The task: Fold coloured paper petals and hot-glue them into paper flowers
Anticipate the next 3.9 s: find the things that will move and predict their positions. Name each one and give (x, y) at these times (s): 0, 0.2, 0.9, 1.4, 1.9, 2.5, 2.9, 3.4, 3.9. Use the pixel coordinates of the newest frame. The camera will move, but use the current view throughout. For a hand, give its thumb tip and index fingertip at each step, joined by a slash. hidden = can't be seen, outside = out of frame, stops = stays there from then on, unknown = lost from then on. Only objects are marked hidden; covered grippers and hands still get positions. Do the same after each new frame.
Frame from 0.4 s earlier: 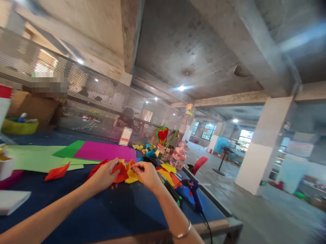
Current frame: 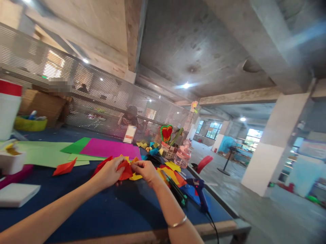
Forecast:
left hand: (125, 167)/(127, 166) (125, 168)/(127, 167) (123, 170)/(127, 168) (123, 170)/(126, 169) (122, 172)/(127, 171) (124, 167)/(125, 168) (122, 165)/(124, 167) (125, 161)/(124, 160) (129, 165)/(130, 162)
right hand: (130, 166)/(129, 169) (129, 168)/(129, 171) (129, 170)/(128, 171) (129, 169)/(127, 171) (130, 170)/(128, 171) (129, 169)/(127, 171) (130, 167)/(129, 171) (121, 174)/(121, 180) (133, 168)/(131, 168)

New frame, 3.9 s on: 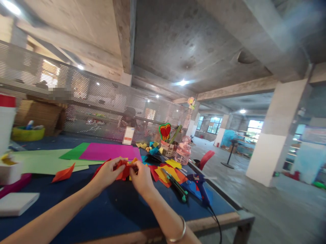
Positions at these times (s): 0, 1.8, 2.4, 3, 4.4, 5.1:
blue hot glue gun: (199, 184) (200, 183) (167, 179) (143, 182) (142, 183) (149, 181)
left hand: (128, 165)/(128, 163) (125, 170)/(124, 175) (125, 171)/(121, 176) stops
right hand: (132, 169)/(130, 169) (196, 186)/(199, 188) (161, 182)/(160, 176) (141, 188)/(142, 183) (140, 188)/(141, 185) (148, 188)/(149, 182)

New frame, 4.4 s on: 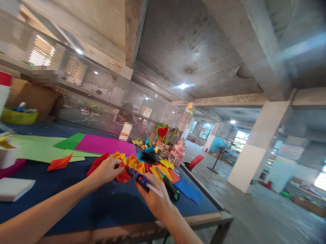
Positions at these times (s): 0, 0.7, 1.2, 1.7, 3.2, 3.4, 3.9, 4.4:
blue hot glue gun: (141, 179) (147, 178) hidden hidden (195, 185) stops
left hand: (125, 168)/(118, 173) (125, 167)/(117, 171) (125, 167)/(118, 172) (124, 168)/(116, 172) (123, 172)/(121, 177) (122, 171)/(121, 175) (120, 171)/(121, 174) (118, 169)/(121, 172)
right hand: (139, 184)/(139, 181) (146, 185)/(147, 179) unknown

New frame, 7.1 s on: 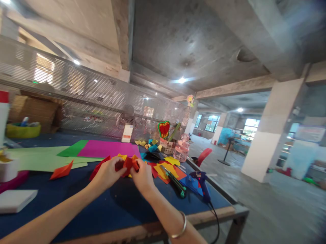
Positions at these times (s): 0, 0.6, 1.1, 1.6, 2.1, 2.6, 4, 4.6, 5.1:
blue hot glue gun: (201, 180) (201, 180) (201, 180) (201, 180) (201, 180) (201, 180) (199, 180) (146, 170) (135, 173)
left hand: (127, 168)/(126, 164) (125, 157)/(126, 155) (128, 168)/(126, 171) (126, 168)/(128, 169) (126, 168)/(127, 172) (126, 167)/(125, 173) (126, 168)/(125, 171) (124, 164)/(124, 167) (120, 160)/(116, 167)
right hand: (133, 168)/(132, 168) (132, 168)/(130, 170) (129, 169)/(128, 168) (129, 166)/(128, 166) (130, 165)/(127, 167) (130, 166)/(129, 166) (197, 182)/(199, 185) (144, 176)/(145, 172) (136, 178)/(137, 177)

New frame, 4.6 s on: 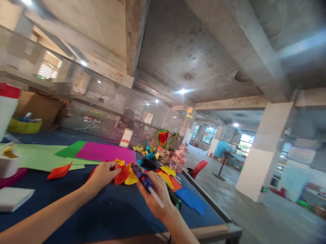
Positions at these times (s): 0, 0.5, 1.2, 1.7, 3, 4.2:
blue hot glue gun: (143, 178) (132, 180) (131, 181) stops
left hand: (122, 170)/(121, 173) (118, 165)/(113, 173) (119, 165)/(116, 173) stops
right hand: (141, 184)/(142, 180) (133, 186)/(133, 184) (131, 187)/(132, 186) (132, 187)/(133, 186) (134, 187)/(134, 187) (133, 188)/(133, 188)

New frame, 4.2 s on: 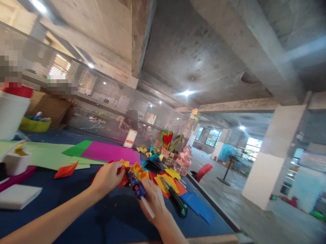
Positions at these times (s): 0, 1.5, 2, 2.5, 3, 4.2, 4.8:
blue hot glue gun: (137, 185) (202, 198) (206, 199) stops
right hand: (138, 191)/(138, 191) (199, 198)/(200, 200) (191, 197)/(188, 194) (129, 172)/(128, 169) (131, 173)/(127, 169) (131, 181)/(124, 183) (128, 172)/(127, 174)

